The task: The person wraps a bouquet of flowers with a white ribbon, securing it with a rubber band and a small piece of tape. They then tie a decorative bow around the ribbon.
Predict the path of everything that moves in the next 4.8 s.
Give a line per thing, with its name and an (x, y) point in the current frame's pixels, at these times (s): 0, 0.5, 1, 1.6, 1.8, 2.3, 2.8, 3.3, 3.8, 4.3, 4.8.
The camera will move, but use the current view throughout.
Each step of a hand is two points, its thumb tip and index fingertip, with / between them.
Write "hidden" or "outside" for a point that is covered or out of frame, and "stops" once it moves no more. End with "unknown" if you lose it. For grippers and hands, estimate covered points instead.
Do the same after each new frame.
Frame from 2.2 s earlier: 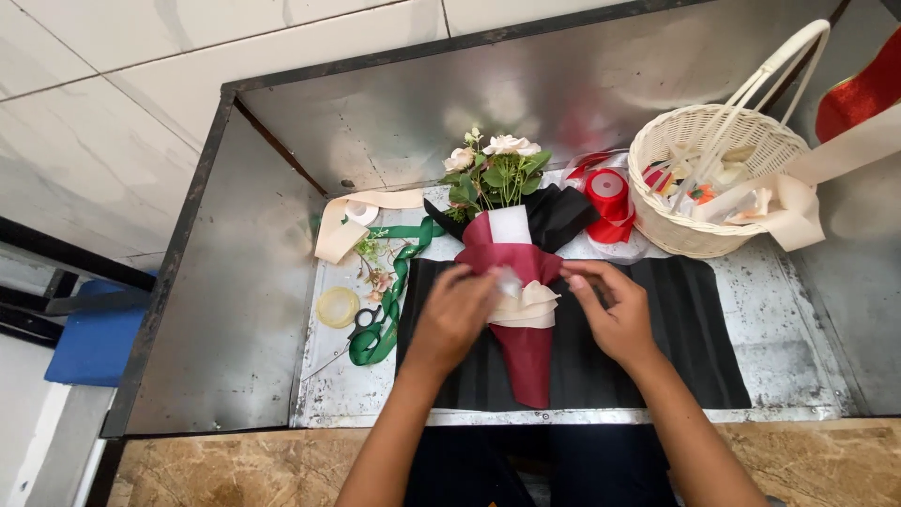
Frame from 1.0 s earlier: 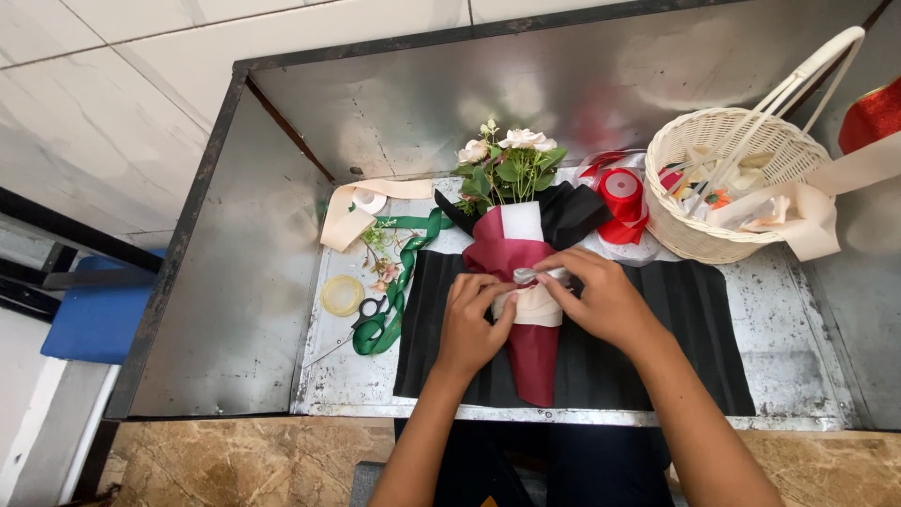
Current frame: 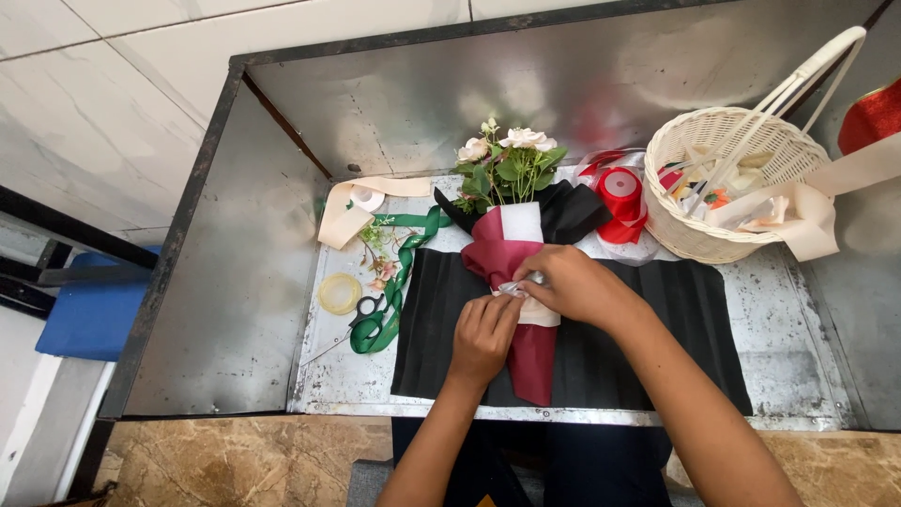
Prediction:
small silvery white ribbon bow: (515, 287) (516, 287) (519, 284) (513, 284) (513, 284) (514, 285) (517, 287) (524, 288) (529, 277) (545, 272) (517, 299)
right hand: (523, 287)/(517, 283) (529, 290)/(526, 280) (531, 297)/(528, 293) (529, 295)/(532, 289) (526, 289)/(531, 288) (525, 289)/(530, 292) (528, 296)/(530, 290) (534, 297)/(523, 278) (542, 294)/(536, 281) (552, 282)/(546, 266) (537, 304)/(530, 301)

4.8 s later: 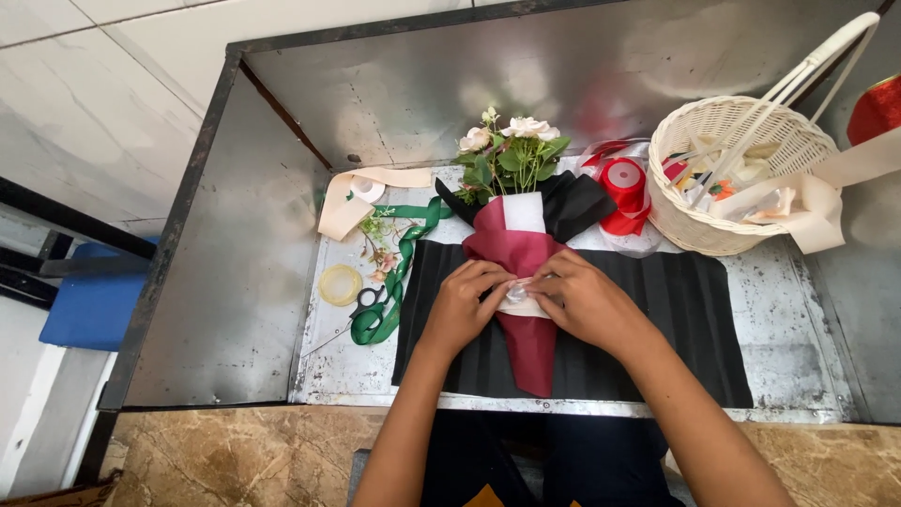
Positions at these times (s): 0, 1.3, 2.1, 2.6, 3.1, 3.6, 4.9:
small silvery white ribbon bow: (518, 292) (532, 288) (535, 288) (532, 292) (534, 287) (528, 278) (522, 207)
left hand: (509, 282)/(515, 279) (530, 309)/(534, 303) (518, 292)/(524, 288) (516, 288)/(521, 281) (509, 291)/(510, 285) (506, 285)/(508, 272) (481, 243)/(480, 242)
right hand: (538, 297)/(531, 294) (539, 281)/(541, 281) (535, 291)/(540, 290) (533, 294)/(534, 291) (533, 303)/(529, 272) (532, 304)/(533, 253) (542, 210)/(528, 192)

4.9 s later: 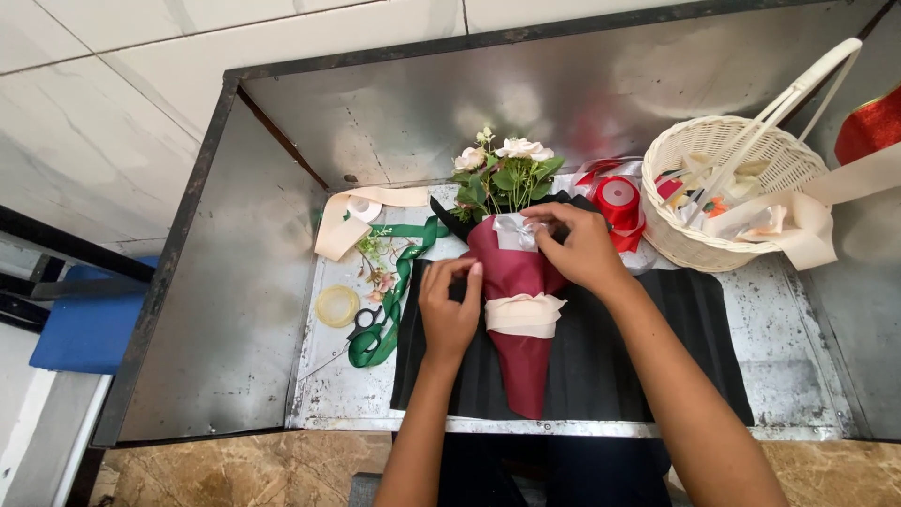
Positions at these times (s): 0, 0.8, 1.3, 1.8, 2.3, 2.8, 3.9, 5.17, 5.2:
small silvery white ribbon bow: (518, 228) (523, 297) (518, 300) (510, 307) (521, 304) (523, 301) (525, 292) (516, 300) (516, 300)
left hand: (478, 265)/(477, 264) (509, 301)/(502, 287) (495, 304)/(488, 291) (491, 310)/(492, 296) (511, 314)/(507, 308) (499, 304)/(490, 286) (500, 304)/(502, 294) stops
right hand: (538, 231)/(524, 214) (535, 312)/(530, 287) (531, 319)/(542, 276) (536, 310)/(538, 298) (520, 323)/(530, 290) (532, 313)/(542, 293) (539, 301)/(541, 291) (534, 311)/(533, 308) (534, 310)/(533, 307)

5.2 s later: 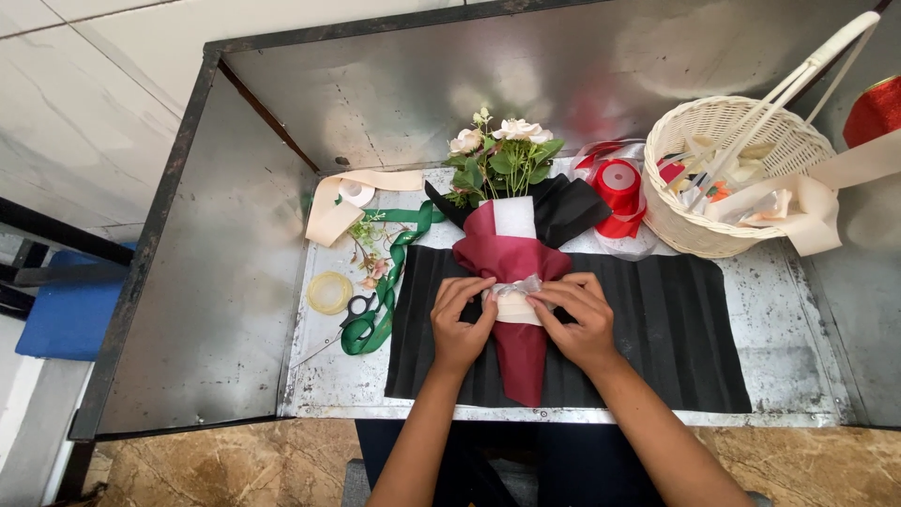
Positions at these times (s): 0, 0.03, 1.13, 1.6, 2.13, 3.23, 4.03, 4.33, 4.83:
small silvery white ribbon bow: (514, 287) (514, 287) (517, 288) (511, 297) (510, 295) (508, 297) (531, 328) (534, 332) (534, 315)
left hand: (493, 293)/(495, 278) (493, 293)/(496, 278) (492, 291)/(487, 271) (490, 293)/(491, 287) (489, 292)/(491, 290) (488, 292)/(489, 288) (508, 304)/(512, 306) (516, 312)/(519, 315) (517, 304)/(514, 295)

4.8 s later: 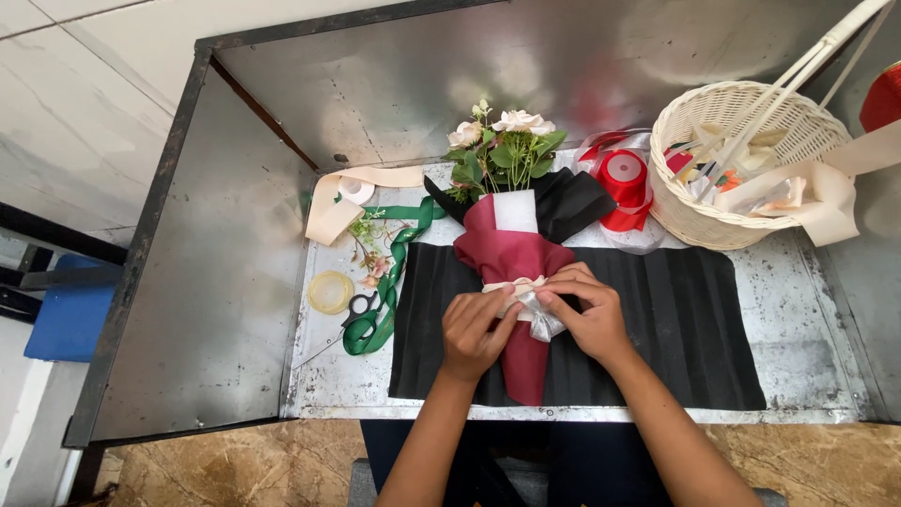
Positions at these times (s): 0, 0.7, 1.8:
small silvery white ribbon bow: (536, 313) (541, 318) (517, 293)
left hand: (519, 301)/(515, 292) (521, 317)/(511, 286) (491, 290)/(492, 284)

